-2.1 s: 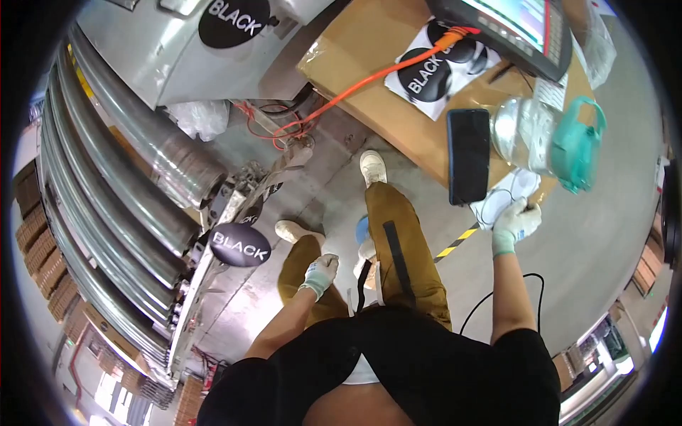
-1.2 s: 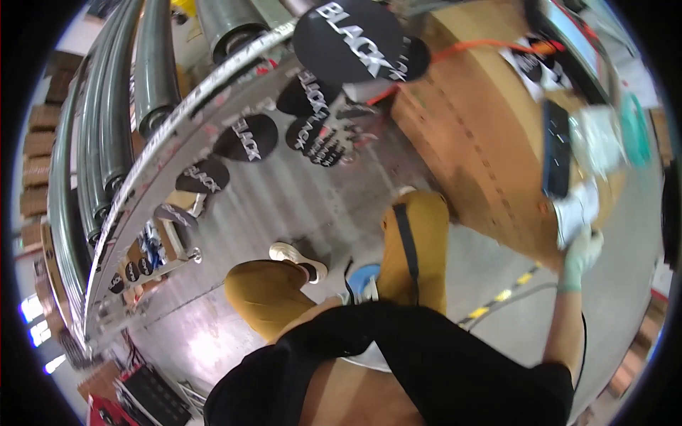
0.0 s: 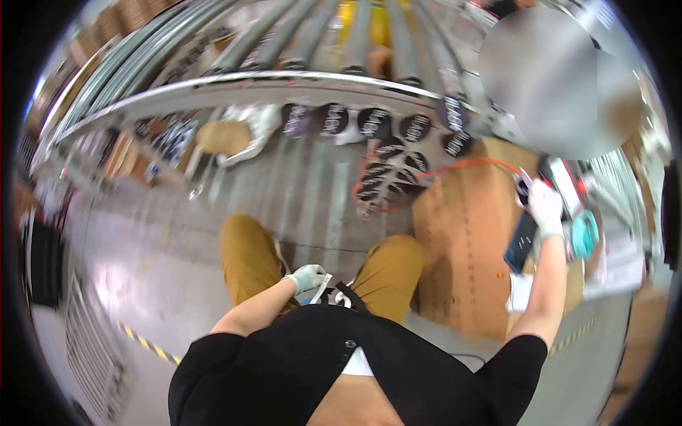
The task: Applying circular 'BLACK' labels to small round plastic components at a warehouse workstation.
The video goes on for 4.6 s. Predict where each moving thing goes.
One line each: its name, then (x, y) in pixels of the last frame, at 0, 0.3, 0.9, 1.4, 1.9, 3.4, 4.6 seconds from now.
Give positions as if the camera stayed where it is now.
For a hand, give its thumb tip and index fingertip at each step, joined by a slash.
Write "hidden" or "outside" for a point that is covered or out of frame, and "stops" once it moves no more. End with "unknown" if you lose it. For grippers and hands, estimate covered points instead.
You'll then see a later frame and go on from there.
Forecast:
stack of BLACK label sheets: (525, 190) (538, 194) (352, 246) (328, 244) (321, 253) (301, 267) (286, 268)
round BLACK label: hidden hidden hidden hidden hidden (305, 240) (266, 246)
white label backing sheet: hidden hidden hidden hidden hidden (301, 263) (285, 263)
left hand: (327, 279)/(323, 277) (377, 251)/(385, 253) (356, 245)/(370, 238) (335, 237)/(346, 223) (328, 237)/(330, 230) (308, 209)/(323, 214) (267, 215)/(277, 214)
right hand: (534, 189)/(536, 192) (552, 214)/(552, 210) (379, 226)/(394, 192) (345, 224)/(349, 197) (336, 237)/(344, 212) (317, 230)/(314, 211) (282, 237)/(280, 228)

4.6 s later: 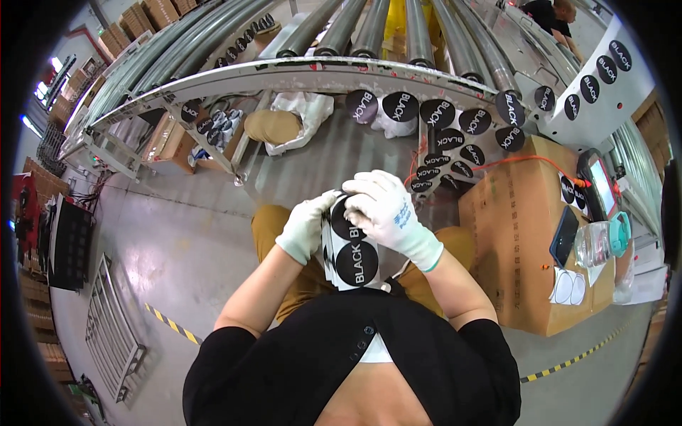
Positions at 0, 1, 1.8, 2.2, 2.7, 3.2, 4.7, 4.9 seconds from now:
stack of BLACK label sheets: (355, 245) (344, 216) (362, 209) (365, 225) (361, 243) (357, 249) (349, 240) (349, 243)
round BLACK label: (348, 216) (469, 112) (475, 95) stops
round BLACK label: (356, 263) (336, 219) (365, 232) (370, 225) (375, 212) (385, 221) (436, 90) (432, 81)
white label backing sheet: (353, 241) (341, 202) (366, 209) (376, 207) (384, 191) (389, 199) (355, 189) (355, 192)
left hand: (335, 192)/(345, 192) (331, 175)/(352, 171) (348, 161)/(362, 164) (353, 167)/(371, 173) (363, 185)/(378, 193) (366, 190)/(378, 197) (333, 189)/(344, 191) (333, 192)/(343, 195)
right hand: (354, 213)/(354, 203) (471, 107)/(476, 111) (417, 153)/(416, 142) (388, 172)/(391, 169) (403, 148)/(405, 149) (399, 158)/(415, 140) (445, 88)/(440, 92) (447, 75)/(442, 82)

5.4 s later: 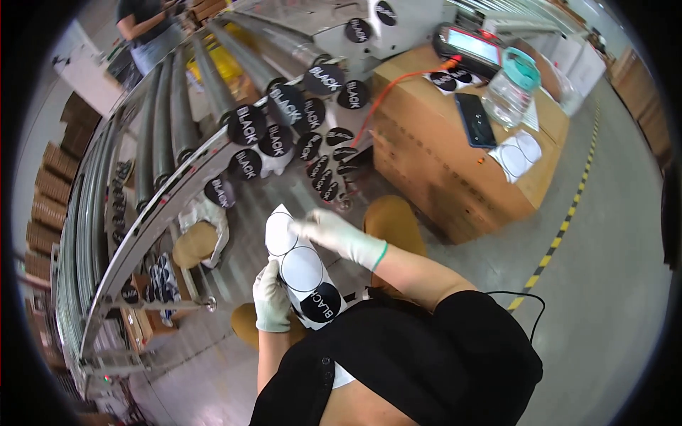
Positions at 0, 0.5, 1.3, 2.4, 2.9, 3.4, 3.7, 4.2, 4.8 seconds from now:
stack of BLACK label sheets: (315, 297) (337, 273) (318, 268) (275, 265) (280, 283) (271, 275) stops
round BLACK label: hidden (332, 253) (306, 248) (280, 261) (272, 279) (269, 282) stops
round BLACK label: hidden (346, 292) (332, 287) (312, 293) (302, 308) (297, 305) (296, 304) (300, 301) (293, 302)
white label backing sheet: (292, 249) (476, 138) (514, 155) stops
white label backing sheet: hidden (337, 273) (320, 268) (301, 274) (291, 292) (287, 291) stops
left hand: (274, 261)/(287, 256) (312, 247)/(318, 246) (305, 260)/(299, 240) (261, 255)/(269, 251) (260, 255)/(272, 246) (260, 260)/(269, 256) (262, 259)/(270, 257) (255, 263)/(264, 257) (257, 261)/(265, 258)
right hand: (292, 222)/(301, 224) (490, 144)/(494, 139) (311, 242)/(300, 222) (293, 236)/(283, 230) (282, 260)/(262, 250) (282, 262)/(269, 257) (278, 261)/(264, 257) (276, 264)/(267, 259) (275, 265)/(266, 264)

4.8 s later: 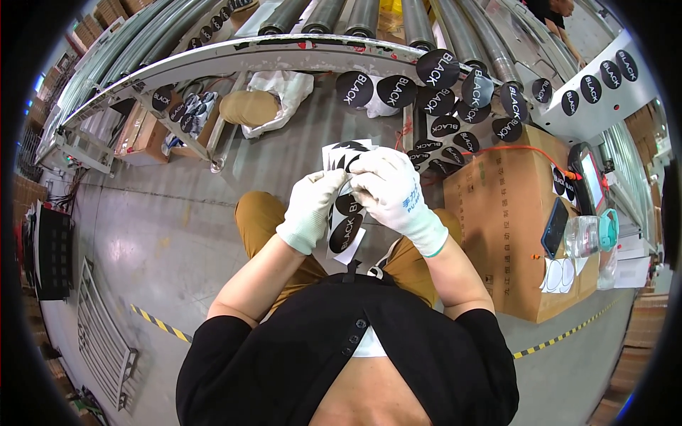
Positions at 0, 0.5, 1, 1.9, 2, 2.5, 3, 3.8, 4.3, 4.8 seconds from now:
stack of BLACK label sheets: (341, 196) (337, 203) (336, 204) (338, 229) (335, 237) (328, 240) (319, 233) (313, 228) (300, 212) (304, 213)
round BLACK label: (351, 198) (398, 99) (391, 53) stops
round BLACK label: (344, 234) (314, 207) (343, 236) (351, 230) (351, 226) (341, 215) (323, 221) (315, 216) (327, 108) (339, 45)
white label backing sheet: (346, 217) (316, 186) (335, 212) (352, 205) (354, 200) (341, 192) (326, 195) (324, 189) (295, 178) (299, 178)
left hand: (342, 172)/(348, 176) (310, 164)/(325, 160) (310, 172)/(325, 167) (324, 183)/(337, 188) (329, 190)/(336, 195) (322, 187)/(336, 189) (319, 192)/(332, 193) (317, 187)/(322, 193) (271, 180)/(281, 173) (276, 181)/(286, 175)
right hand: (361, 191)/(360, 184) (399, 102)/(407, 93) (406, 47)/(392, 53) (363, 160)/(366, 153) (365, 155)/(368, 146) (351, 200)/(345, 166) (336, 204)/(330, 191) (335, 203)/(328, 195) (337, 110)/(343, 95) (356, 44)/(340, 55)

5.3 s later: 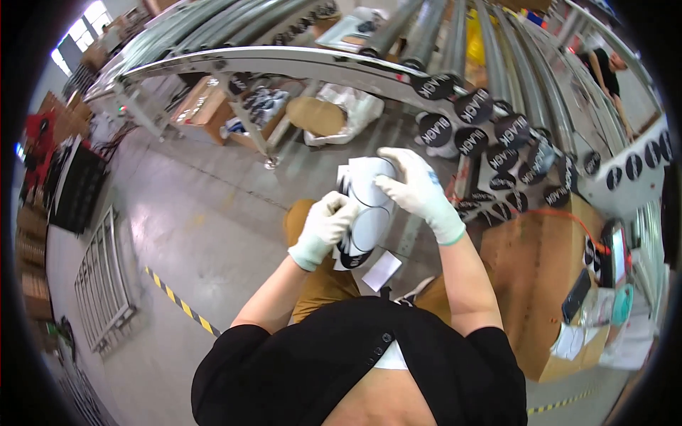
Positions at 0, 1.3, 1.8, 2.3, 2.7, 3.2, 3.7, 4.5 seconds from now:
stack of BLACK label sheets: (352, 229) (428, 259) (432, 261) (440, 258) (400, 256) (383, 232) (371, 262) (353, 238)
round BLACK label: hidden (471, 252) (477, 249) (475, 242) (411, 235) (394, 203) (374, 240) (370, 211)
round BLACK label: hidden (414, 269) (419, 270) (435, 267) (404, 276) (391, 250) (380, 281) (367, 252)
white label backing sheet: (369, 204) (577, 331) (571, 343) stops
left hand: (355, 204)/(353, 211) (425, 237)/(427, 246) (433, 238)/(432, 242) (448, 237)/(443, 243) (394, 208)/(401, 211) (366, 176)/(369, 186) (359, 219)/(363, 223) (357, 185)/(368, 188)
right hand: (383, 177)/(388, 151) (566, 356)/(566, 354) (582, 344)/(583, 343) (505, 260)/(504, 246) (415, 236)/(411, 220) (405, 209)/(402, 199) (387, 241)/(386, 231) (374, 201)/(369, 180)

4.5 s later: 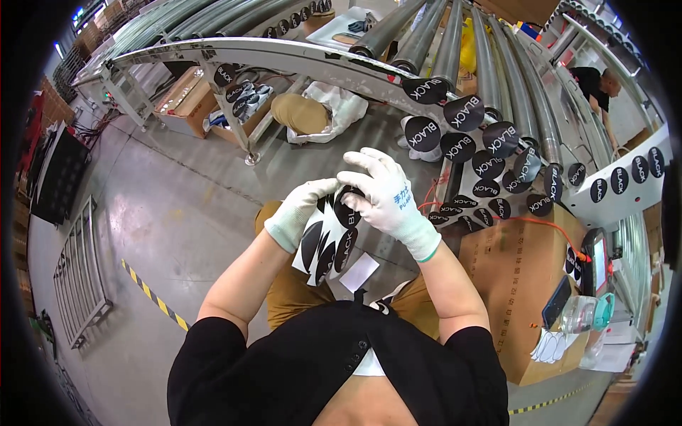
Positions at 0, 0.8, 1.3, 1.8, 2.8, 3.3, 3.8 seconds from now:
stack of BLACK label sheets: (329, 234) (311, 208) (306, 222) (326, 210) (312, 223) (293, 206) (299, 204)
round BLACK label: (348, 207) (371, 138) (383, 110) stops
round BLACK label: (344, 249) (293, 198) (319, 233) (348, 218) (323, 210) (357, 119) (347, 97)
left hand: (335, 180)/(346, 183) (290, 177)/(305, 179) (285, 181)/(293, 182) (303, 163)/(313, 167) (313, 186)/(326, 187) (267, 175)/(277, 173) (277, 174)/(286, 173)
right hand: (352, 197)/(347, 175) (376, 146)/(384, 144) (392, 110)/(387, 117) (350, 157)/(348, 155) (327, 201)/(329, 189) (356, 124)/(365, 122) (356, 95)/(349, 103)

